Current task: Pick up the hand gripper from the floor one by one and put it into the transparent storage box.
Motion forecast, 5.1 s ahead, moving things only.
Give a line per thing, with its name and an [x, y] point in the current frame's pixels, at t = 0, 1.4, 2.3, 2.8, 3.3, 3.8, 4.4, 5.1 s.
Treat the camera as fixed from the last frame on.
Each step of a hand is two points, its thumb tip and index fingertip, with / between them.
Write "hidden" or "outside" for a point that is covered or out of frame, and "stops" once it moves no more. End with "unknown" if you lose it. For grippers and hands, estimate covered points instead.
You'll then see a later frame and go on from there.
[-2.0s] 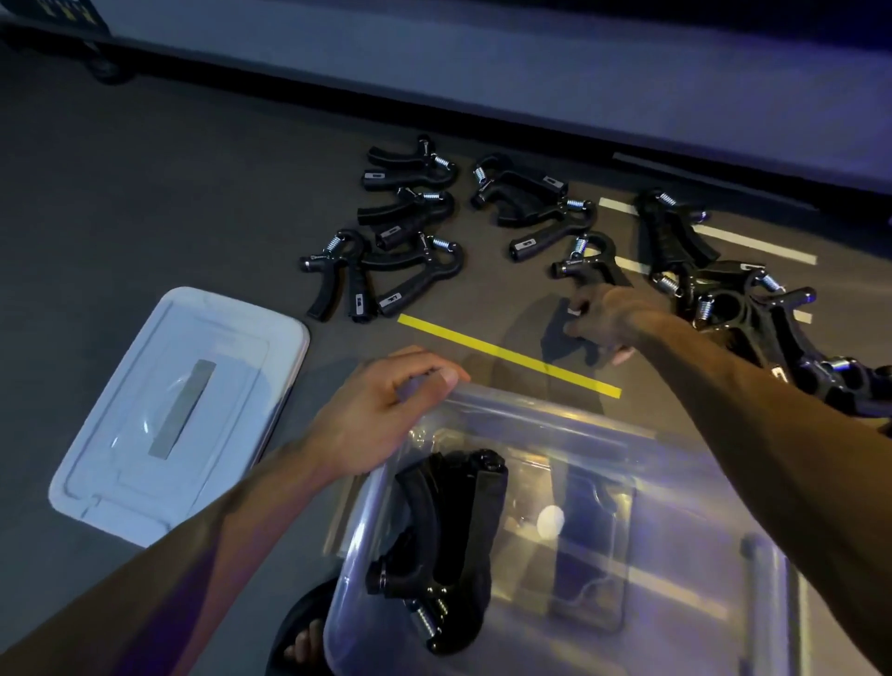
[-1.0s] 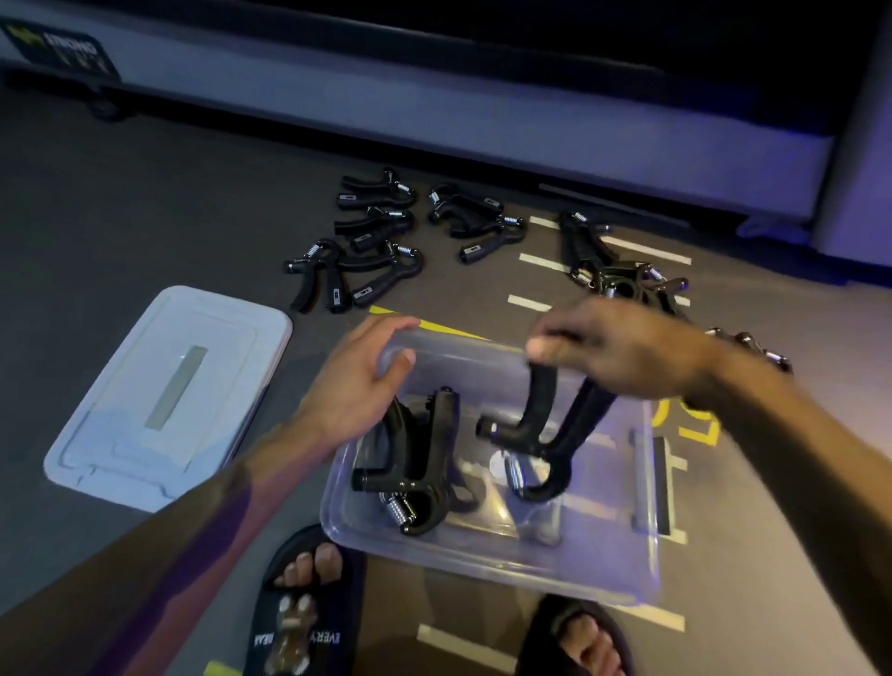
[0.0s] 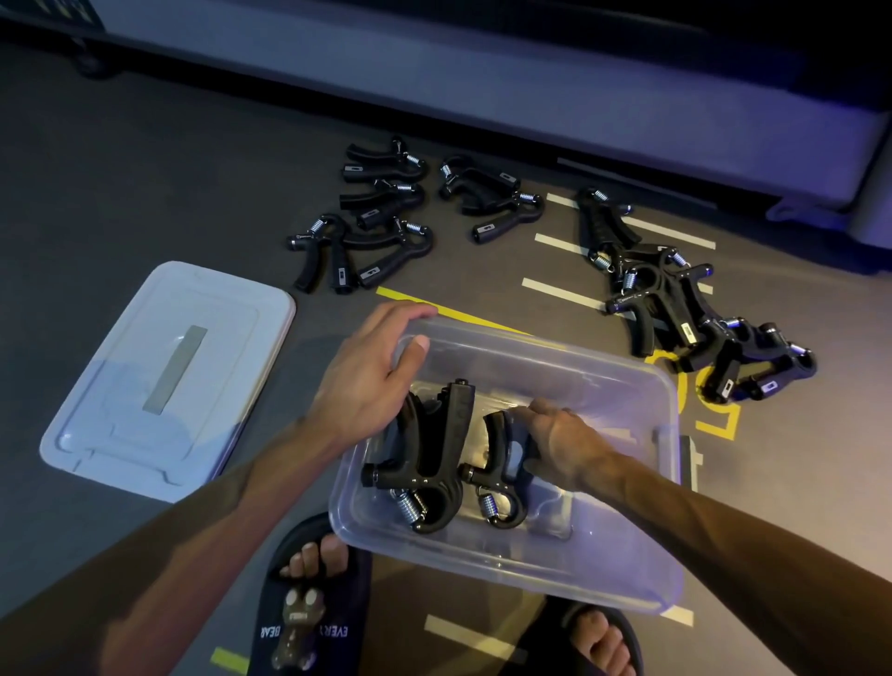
black hand gripper: [647, 307] [647, 307] [647, 307] [639, 289] [582, 258] [511, 288] [510, 399] [529, 476]
left hand: [419, 337]/[433, 311] [420, 336]/[434, 310] [449, 313]/[463, 317] [453, 308]/[463, 326] [448, 303]/[460, 306] [477, 315]/[483, 285] [528, 340]/[510, 313] [434, 330]/[451, 323]
right hand: [529, 458]/[508, 409] [512, 486]/[525, 408] [592, 300]/[588, 303] [597, 316]/[601, 305] [599, 215]/[597, 224] [576, 290]/[559, 289] [508, 382]/[512, 357] [537, 454]/[537, 454]

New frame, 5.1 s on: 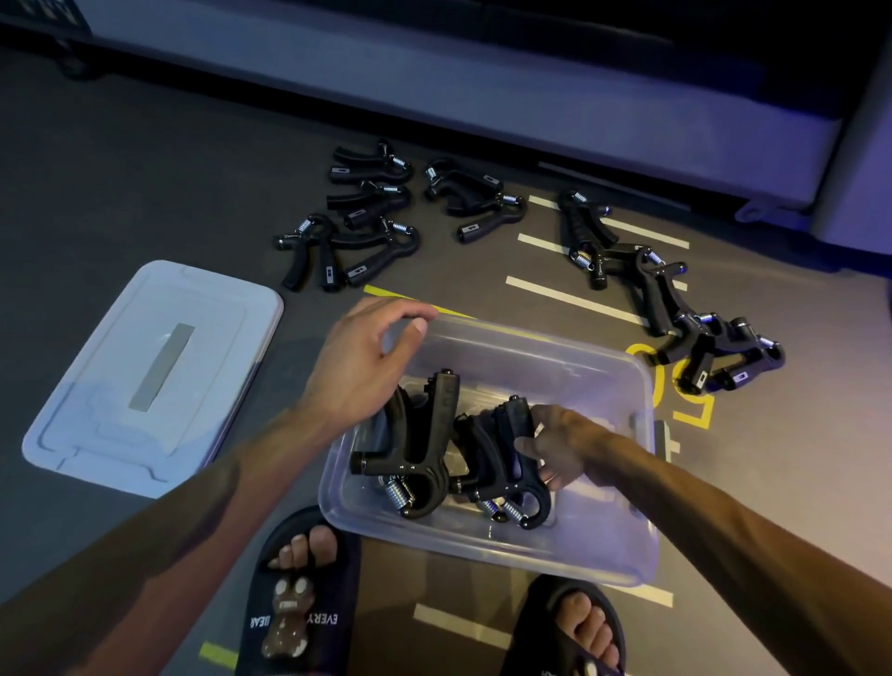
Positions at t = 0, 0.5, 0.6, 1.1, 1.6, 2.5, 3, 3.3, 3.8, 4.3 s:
black hand gripper: [513, 463] [493, 465] [493, 465] [489, 463] [489, 464] [487, 475] stops
black hand gripper: [608, 262] [608, 262] [608, 262] [608, 262] [608, 262] [608, 262] [604, 259] [602, 261] [553, 298] [552, 301]
left hand: [419, 319]/[436, 314] [416, 320]/[436, 315] [415, 320]/[435, 314] [417, 320]/[436, 316] [418, 318]/[437, 314] [446, 300]/[460, 290] [467, 293]/[482, 288] stops
right hand: [521, 442]/[521, 442] [510, 462]/[520, 446] [509, 461]/[518, 445] [504, 455]/[513, 439] [504, 465]/[518, 445] [524, 336]/[533, 360] [585, 299]/[583, 289] [584, 292]/[585, 284] [566, 304]/[559, 292] [550, 322]/[558, 290]

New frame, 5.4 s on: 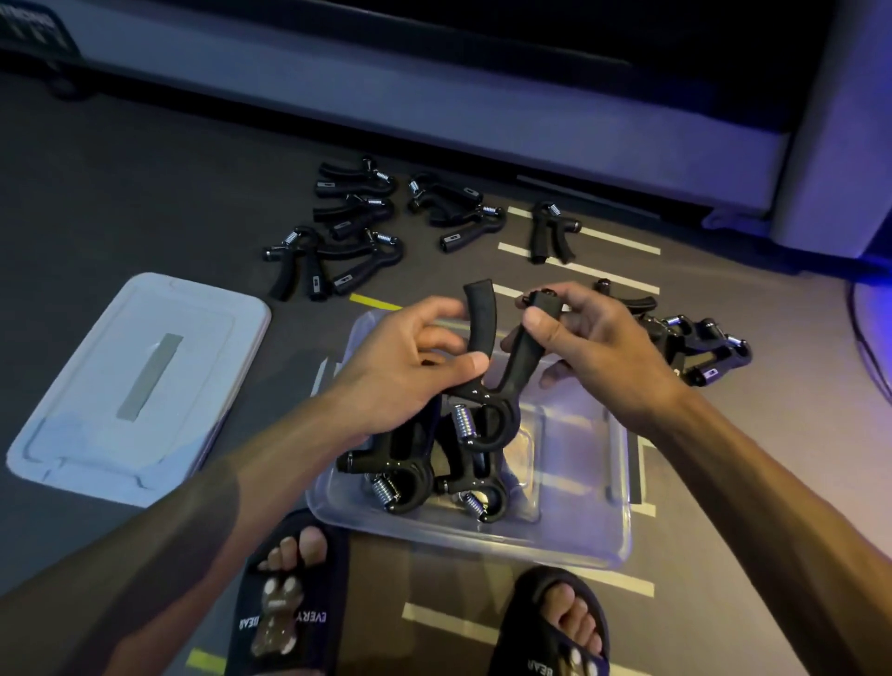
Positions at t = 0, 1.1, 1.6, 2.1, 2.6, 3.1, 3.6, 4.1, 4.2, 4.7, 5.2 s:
black hand gripper: [496, 374] [475, 465] [475, 466] [474, 478] [474, 478] [474, 478] [474, 478] [474, 478] [474, 478] hidden hidden
black hand gripper: [627, 302] [627, 302] [627, 302] [602, 299] [576, 326] [571, 332] [502, 289] [500, 370] [504, 401] [480, 459] [479, 464]
left hand: [485, 362]/[480, 318] [404, 332]/[414, 309] [406, 332]/[415, 310] [438, 300]/[448, 292] [443, 295]/[452, 290] [444, 294]/[452, 293] [465, 278]/[470, 282] [473, 370]/[470, 369] [458, 347]/[458, 353] [418, 336]/[427, 319] [417, 338]/[424, 321]
right hand: [528, 317]/[522, 309] [481, 429]/[495, 395] [483, 421]/[503, 394] [583, 311]/[583, 319] [564, 334]/[581, 312] [577, 354]/[560, 338] [502, 325]/[491, 288] [536, 320]/[533, 302] [536, 344]/[531, 331] [500, 408]/[494, 397] [491, 427]/[493, 387]

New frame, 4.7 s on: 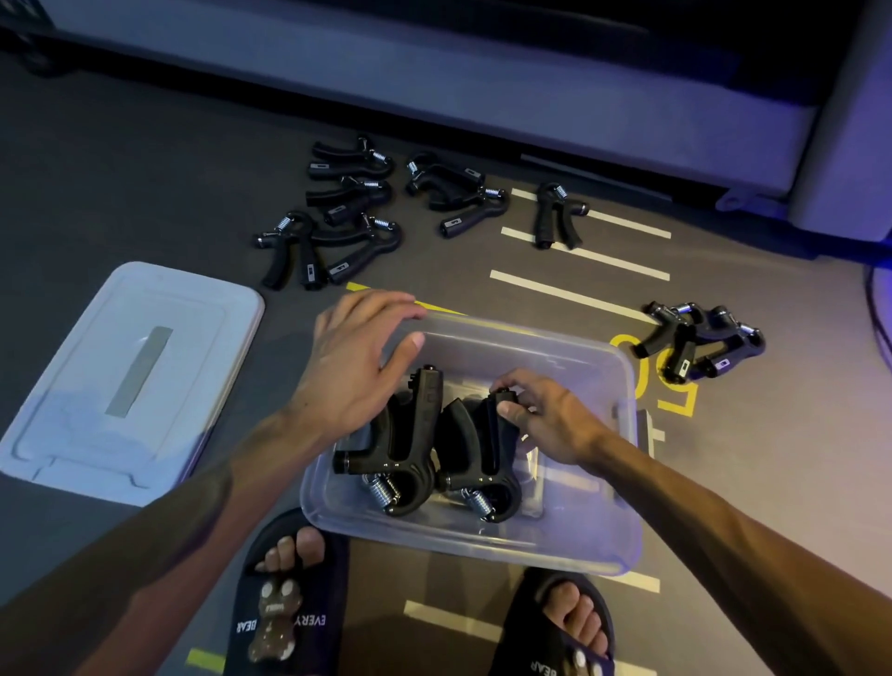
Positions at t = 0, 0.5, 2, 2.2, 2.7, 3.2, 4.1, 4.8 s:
black hand gripper: [673, 339] [673, 339] [673, 339] [673, 339] [674, 323] [628, 326] [491, 306] [511, 404]
left hand: [417, 332]/[426, 312] [416, 333]/[423, 314] [423, 329]/[434, 310] [448, 319]/[457, 309] [488, 293]/[488, 305] [486, 299]/[488, 309] [517, 357]/[506, 297] [508, 400]/[557, 367]
right hand: [503, 404]/[497, 393] [494, 424]/[496, 382] [501, 383]/[514, 373] [553, 307]/[546, 332] [629, 349]/[636, 338] [605, 357]/[604, 358] [462, 390]/[452, 330] [519, 336]/[481, 359]

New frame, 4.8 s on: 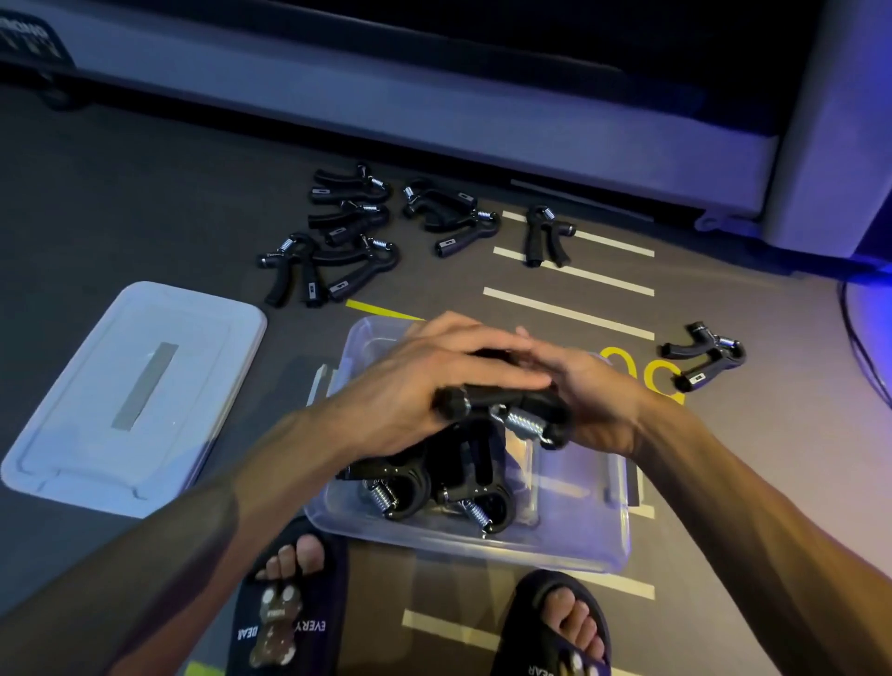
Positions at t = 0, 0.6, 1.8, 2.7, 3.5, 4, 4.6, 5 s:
black hand gripper: [502, 404] [491, 454] [476, 467] [476, 466] [476, 458] stops
black hand gripper: [707, 355] [707, 355] [707, 355] [707, 355] [703, 350] [655, 329] [498, 272] [492, 275]
left hand: [500, 401]/[543, 369] [420, 359]/[435, 327] [415, 361]/[429, 334] [418, 356]/[433, 333] [494, 325]/[503, 326] [492, 326]/[505, 315] [485, 287]/[488, 305] [442, 329]/[452, 296]
right hand: [509, 344]/[474, 366] [502, 417]/[498, 420] [478, 461]/[484, 456] [499, 422]/[504, 428] [651, 372]/[663, 379] [637, 361]/[632, 348] [502, 346]/[485, 336] [533, 306]/[505, 327]

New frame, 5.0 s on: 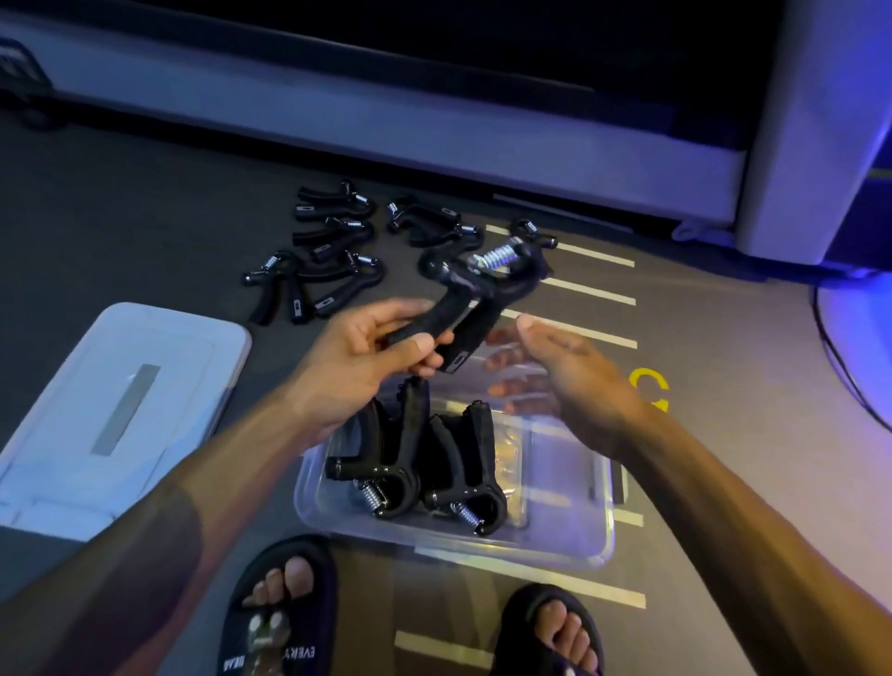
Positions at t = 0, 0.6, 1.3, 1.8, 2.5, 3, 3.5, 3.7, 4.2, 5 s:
black hand gripper: [474, 293] [510, 413] [473, 464] stops
black hand gripper: [531, 236] [531, 236] [531, 236] [531, 236] [531, 236] [531, 236] [531, 236] [531, 236] [526, 238] [482, 245]
left hand: [426, 347]/[435, 314] [436, 376]/[457, 346] [406, 378]/[423, 351] [408, 378]/[424, 351] [409, 378]/[426, 352] [408, 380]/[427, 355] [432, 345]/[443, 324] [436, 332]/[448, 328] [432, 320]/[445, 313] [441, 297]/[450, 289]
right hand: [515, 322]/[489, 342] [513, 377]/[500, 387] [499, 443]/[496, 448] [494, 446]/[493, 444] [470, 440]/[478, 442] [481, 406]/[495, 409] [534, 286]/[526, 307] [536, 288]/[529, 291] [506, 277]/[504, 258] [474, 304]/[469, 257]

